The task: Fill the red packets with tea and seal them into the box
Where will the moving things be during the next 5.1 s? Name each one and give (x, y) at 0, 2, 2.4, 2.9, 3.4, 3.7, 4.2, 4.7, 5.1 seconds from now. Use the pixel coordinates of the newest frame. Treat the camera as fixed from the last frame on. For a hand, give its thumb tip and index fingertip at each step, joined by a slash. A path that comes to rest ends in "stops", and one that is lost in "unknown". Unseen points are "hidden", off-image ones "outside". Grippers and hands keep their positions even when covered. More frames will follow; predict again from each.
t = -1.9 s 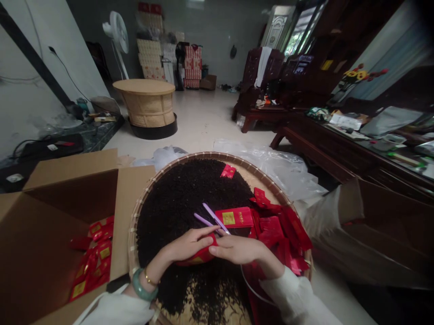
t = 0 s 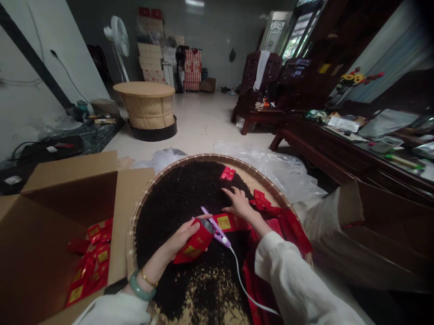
red tea packet with gold label: (194, 245) (194, 237) (195, 233) (192, 232) (195, 233) (198, 232) (199, 234) (193, 235) (194, 234)
left hand: (201, 223)/(211, 216) (192, 229)/(201, 204) (193, 233)/(197, 202) (196, 241)/(196, 200) (202, 249)/(200, 202) (210, 252)/(207, 211) (206, 246)/(214, 225) (190, 231)/(208, 222) (189, 237)/(208, 223)
right hand: (222, 211)/(222, 188) (213, 202)/(200, 200) (205, 227)/(192, 219) (200, 234)/(192, 228) (201, 243)/(195, 236) (202, 235)/(203, 241) (200, 239)/(205, 252) (220, 205)/(217, 191) (229, 202)/(227, 198)

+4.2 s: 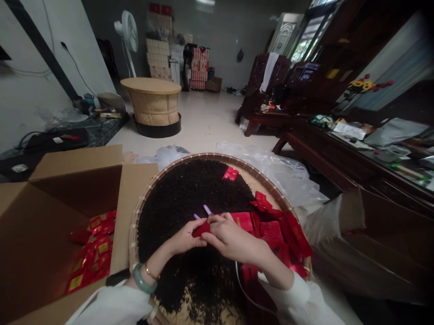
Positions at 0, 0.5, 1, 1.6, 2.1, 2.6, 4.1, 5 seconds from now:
red tea packet with gold label: (201, 231) (195, 231) (196, 230) (195, 231) (194, 234) (206, 230) (204, 229) (206, 214)
left hand: (208, 242)/(216, 223) (193, 227)/(210, 220) (192, 233)/(210, 221) (194, 224)/(206, 214) (191, 225)/(205, 218) (203, 227)/(211, 222) (204, 233)/(213, 218) (210, 237)/(210, 225)
right hand: (202, 235)/(206, 249) (222, 204)/(220, 190) (231, 202)/(228, 197) (208, 217)/(197, 213) (197, 235)/(195, 223) (215, 204)/(218, 213) (215, 229)/(213, 227) (221, 197)/(218, 196)

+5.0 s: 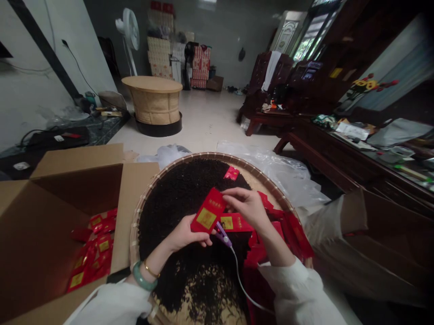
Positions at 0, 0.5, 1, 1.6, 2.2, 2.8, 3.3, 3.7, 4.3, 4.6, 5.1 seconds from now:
red tea packet with gold label: (207, 214) (210, 215) (203, 226) (203, 234) (206, 235) (203, 236) (200, 240) (198, 242) (199, 244) (196, 235) (199, 241)
left hand: (212, 237)/(212, 224) (211, 231)/(212, 227) (208, 231)/(208, 233) (211, 235)/(214, 234) (215, 246)/(210, 246) (211, 229)/(211, 227) (213, 240)/(212, 234) (215, 245)/(212, 239) (215, 242)/(213, 237) (210, 228)/(209, 221) (207, 247)/(212, 224)
right hand: (223, 196)/(220, 195) (218, 212)/(216, 214) (216, 227)/(209, 233) (214, 244)/(210, 238) (207, 235)/(205, 237) (206, 215)/(209, 220) (197, 217)/(204, 225) (198, 214)/(205, 221) (193, 216)/(200, 224) (213, 201)/(209, 204) (211, 242)/(204, 247)

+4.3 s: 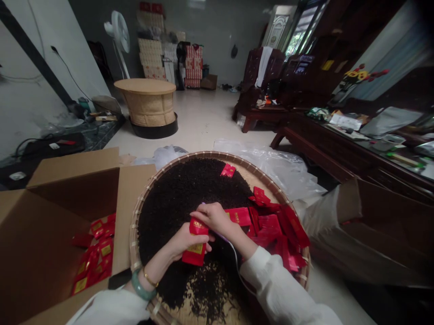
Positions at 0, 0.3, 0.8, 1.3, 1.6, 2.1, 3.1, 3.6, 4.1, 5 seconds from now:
red tea packet with gold label: (197, 241) (193, 233) (196, 238) (203, 243) (203, 233) (205, 226) (204, 234) (194, 238) (189, 246) (194, 240)
left hand: (212, 238)/(210, 234) (206, 225)/(206, 219) (205, 243)/(209, 221) (207, 251)/(212, 220) (209, 246)/(204, 208) (205, 230)/(207, 218) (199, 229)/(213, 231) (187, 246)/(205, 236) (183, 229)/(197, 237) (193, 213)/(200, 226)
right hand: (190, 215)/(197, 222) (209, 198)/(205, 201) (206, 237)/(200, 243) (212, 241)/(208, 247) (209, 235)/(205, 235) (210, 232)/(207, 227) (210, 230)/(211, 237) (217, 212)/(212, 212) (189, 237)/(187, 221) (201, 220)/(202, 221)

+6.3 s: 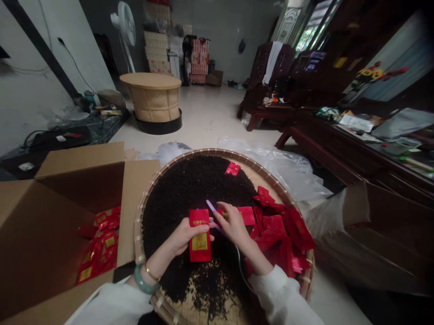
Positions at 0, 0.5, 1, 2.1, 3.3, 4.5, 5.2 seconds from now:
red tea packet with gold label: (199, 237) (199, 237) (199, 239) (202, 245) (204, 234) (199, 250) (202, 236)
purple handheld heat sealer: (216, 218) (215, 217) hidden (215, 220) (215, 219) (209, 222) (217, 209)
left hand: (210, 227)/(212, 220) (209, 228)/(212, 221) (212, 233)/(214, 224) (208, 237)/(217, 235) (203, 214)/(207, 210) (204, 217)/(205, 217) (199, 211)/(217, 236)
right hand: (213, 214)/(213, 207) (218, 230)/(217, 220) unknown

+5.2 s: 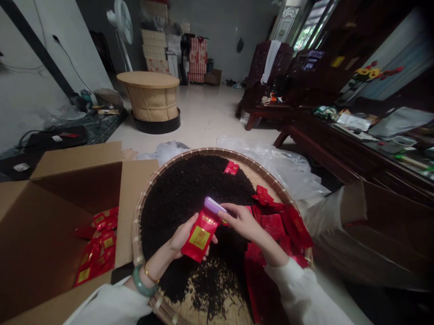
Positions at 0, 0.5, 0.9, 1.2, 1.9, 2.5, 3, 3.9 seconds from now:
red tea packet with gold label: (201, 236) (200, 236) (201, 235) (201, 237) (193, 250) (196, 245) (196, 237) (202, 243)
purple handheld heat sealer: (216, 209) (212, 212) (214, 212) (215, 211) (209, 221) (210, 219) (227, 202) (231, 209)
left hand: (198, 211)/(216, 236) (197, 210)/(215, 237) (198, 211)/(215, 236) (198, 212)/(216, 232) (202, 215)/(206, 216) (205, 217)/(208, 216) (204, 216)/(203, 220) (202, 219)/(201, 221)
right hand: (218, 212)/(214, 209) (215, 214)/(211, 215) (214, 213)/(210, 215) (217, 214)/(213, 217) (207, 224)/(207, 229) (209, 222)/(209, 226) (226, 205)/(229, 200) (208, 220)/(210, 223)

